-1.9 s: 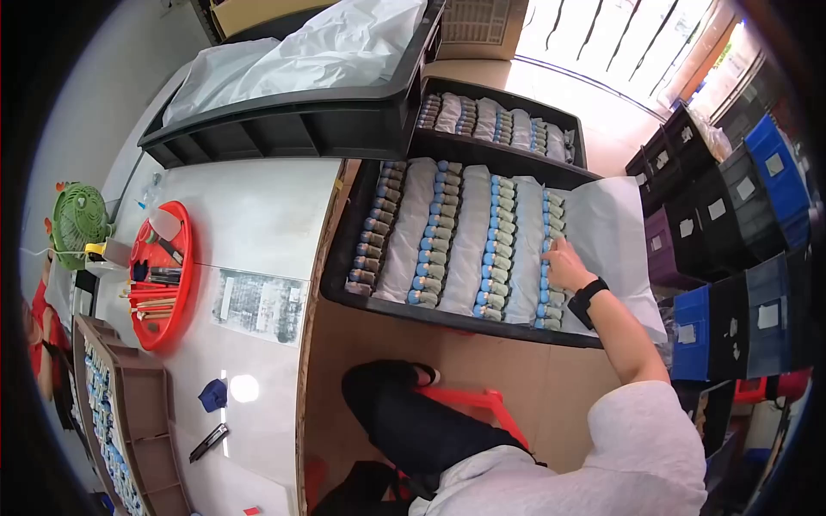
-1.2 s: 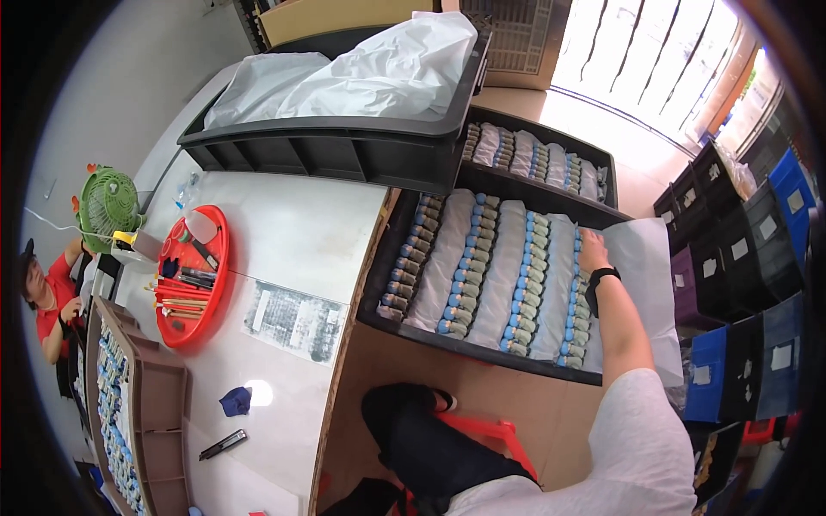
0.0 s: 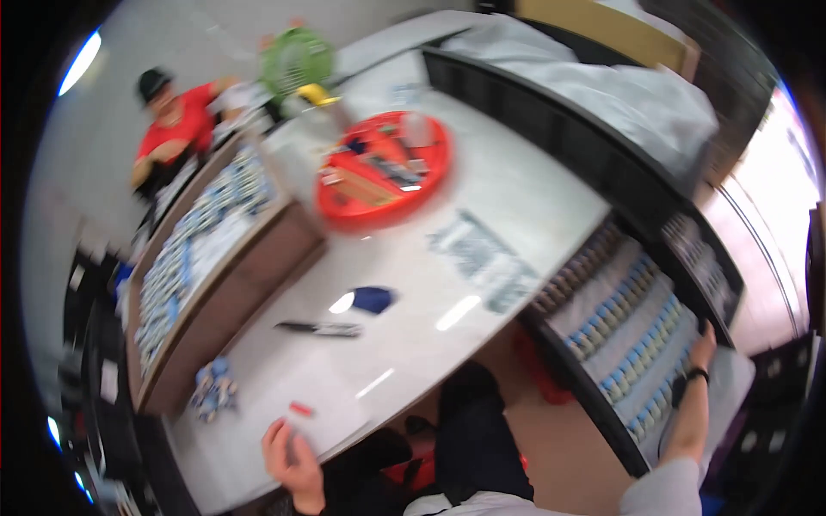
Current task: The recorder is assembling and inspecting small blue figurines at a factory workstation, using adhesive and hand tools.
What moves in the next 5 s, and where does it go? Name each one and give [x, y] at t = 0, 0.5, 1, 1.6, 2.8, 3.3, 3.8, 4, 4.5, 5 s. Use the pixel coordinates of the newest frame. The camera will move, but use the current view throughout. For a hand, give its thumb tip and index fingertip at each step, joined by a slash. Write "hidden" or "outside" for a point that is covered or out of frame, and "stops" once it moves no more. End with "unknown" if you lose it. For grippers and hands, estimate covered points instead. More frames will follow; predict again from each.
blue-haired figurine: hidden [203, 389] [208, 376] [264, 437] [278, 434] [269, 439] [289, 421] [524, 316] [709, 350] [702, 343]
left hand: [296, 440]/[288, 427] [254, 433]/[251, 421] [219, 371]/[212, 366] [259, 430]/[257, 412] [280, 434]/[278, 416] [272, 445]/[255, 427] [260, 443]/[260, 429] [267, 440]/[265, 427] [276, 436]/[268, 425] [273, 437]/[263, 423]
right hand: [703, 339]/[707, 322] [560, 338]/[559, 371] [287, 445]/[290, 440] [289, 435]/[287, 420] [297, 450]/[291, 410] [306, 446]/[288, 424] [310, 424]/[301, 405] [535, 334]/[538, 313] [706, 355]/[711, 353] [700, 353]/[703, 342]

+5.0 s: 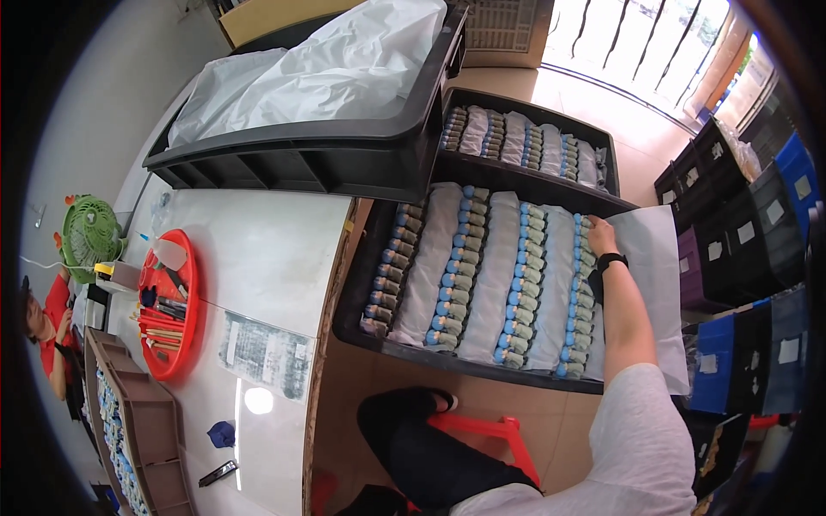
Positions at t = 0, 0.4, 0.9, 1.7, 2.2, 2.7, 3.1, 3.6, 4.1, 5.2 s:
white liner sheet: [649, 284] [631, 296] [634, 311] [634, 311] [615, 271] [565, 278] [550, 274] [553, 271] [553, 274] [552, 263]
right hand: [592, 228]/[588, 216] [669, 267]/[678, 252] [636, 302]/[638, 278] [656, 264]/[662, 247] [561, 301]/[578, 266] [492, 328]/[497, 309] [546, 252]/[549, 237] [574, 219]/[595, 212] [518, 232]/[528, 216] outside

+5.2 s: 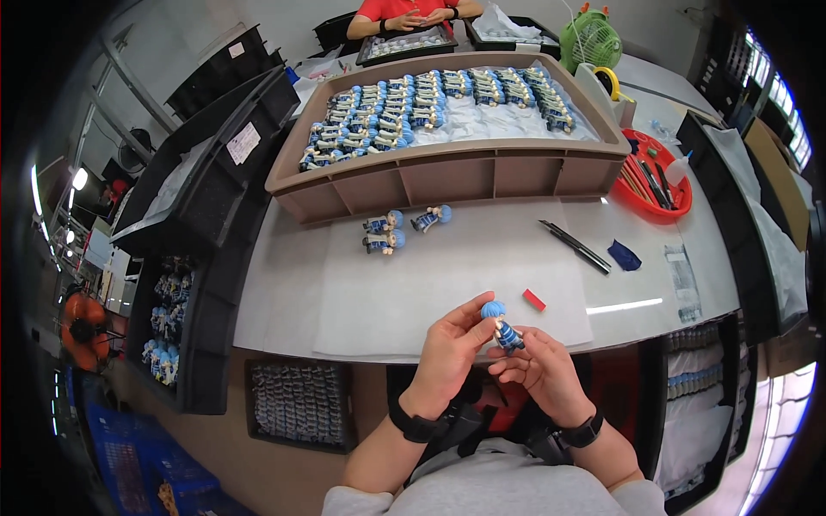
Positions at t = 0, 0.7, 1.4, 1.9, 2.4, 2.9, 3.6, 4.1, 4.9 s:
blue-haired figurine: [501, 326] [511, 334] [732, 381] [683, 433] stops
blue-haired figurine: [383, 241] [383, 241] [383, 241] [383, 241] [383, 241] [389, 224] [459, 313] [467, 305] [471, 302]
left hand: [488, 318]/[493, 296] [491, 325]/[500, 313] [549, 352]/[555, 341] [548, 355]/[555, 344] [535, 370]/[543, 356] [403, 248]/[406, 235] [446, 300]/[450, 283] [448, 299]/[450, 279] [456, 303]/[457, 281]
right hand: [531, 334]/[504, 331] [508, 362]/[537, 312] [710, 390]/[724, 383] [676, 433]/[678, 435] [716, 394]/[713, 391] [491, 323]/[472, 326] [490, 304]/[472, 292] [484, 315]/[482, 285] [473, 331]/[493, 281]

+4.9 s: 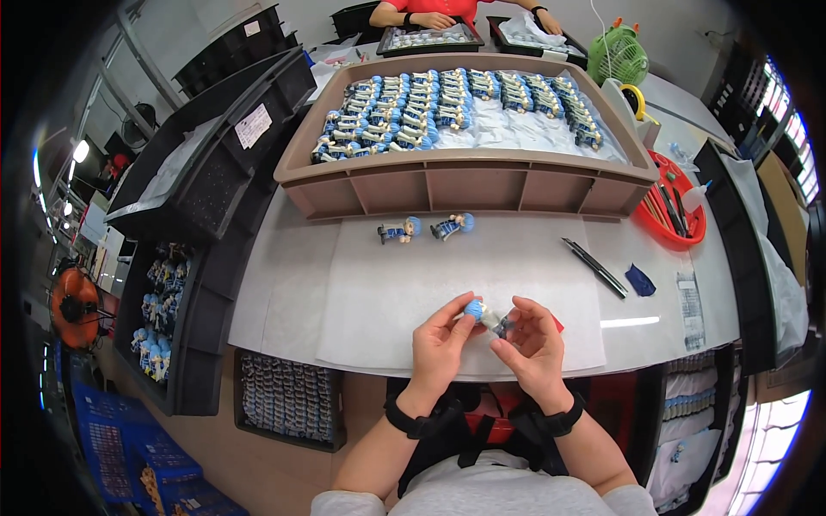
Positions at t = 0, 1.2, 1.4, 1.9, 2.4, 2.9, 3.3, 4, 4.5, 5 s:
blue-haired figurine: [489, 319] [673, 497] outside outside outside hidden hidden hidden hidden hidden
blue-haired figurine: [400, 231] [400, 231] [400, 231] [400, 231] [400, 231] [400, 231] [400, 231] [403, 227] [472, 293] [480, 316]
left hand: [473, 318]/[475, 294] [455, 316]/[451, 300] [459, 315]/[455, 300] [464, 318]/[457, 302] [461, 312]/[457, 300] [622, 433]/[638, 390] outside/[675, 507] [424, 237]/[427, 224] [464, 266]/[468, 260] [458, 308]/[462, 290]
right hand: [490, 350]/[515, 299] [662, 499]/[673, 492] outside/[631, 515] outside outside [673, 420]/[685, 406] [505, 348]/[509, 319] [478, 344]/[480, 319] [496, 332]/[488, 311] [503, 328]/[497, 304]

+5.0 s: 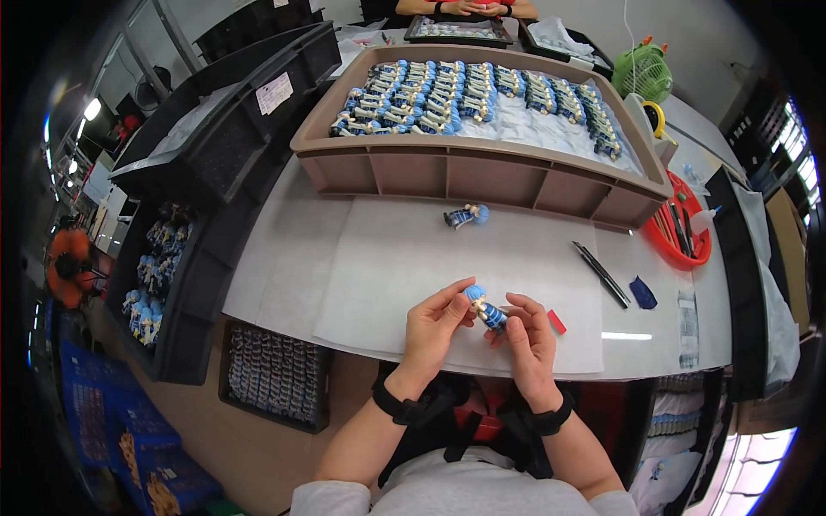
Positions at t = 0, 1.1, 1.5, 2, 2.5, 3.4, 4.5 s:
blue-haired figurine: [487, 308] [485, 304] [485, 307] [475, 309] [486, 320] [485, 334] [487, 335]
black utility knife: [603, 275] [603, 275] [603, 275] [603, 275] [601, 272] [552, 331] [551, 334]
left hand: [467, 298]/[472, 280] [464, 305]/[469, 278] [467, 312]/[471, 280] [466, 307]/[466, 276] [475, 310]/[484, 283] [481, 319]/[500, 297] [485, 322]/[504, 300]
right hand: [510, 322]/[506, 298] [500, 332]/[513, 294] [494, 326]/[508, 296] [536, 321]/[542, 291] [600, 284]/[597, 261] [509, 337]/[517, 328] [504, 339]/[514, 329]

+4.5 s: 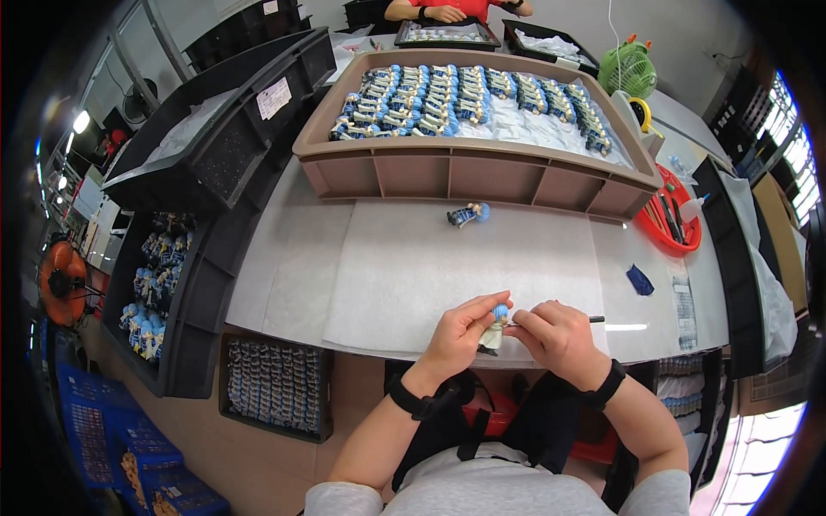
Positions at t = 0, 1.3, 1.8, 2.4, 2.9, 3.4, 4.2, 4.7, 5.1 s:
black utility knife: [558, 322] [555, 322] [555, 323] [558, 326] [595, 290] [584, 276] stops
small red eraser block: [561, 307] [561, 307] [561, 307] [561, 307] [561, 307] [557, 307] [510, 321] [524, 322] [521, 320]
right hand: [512, 331]/[521, 320] [511, 332]/[518, 323] [512, 331]/[520, 320] [514, 331]/[523, 320] [590, 293]/[579, 271] [566, 313]/[565, 304] [514, 322]/[516, 316] [532, 322]/[538, 318] [529, 318]/[538, 316]

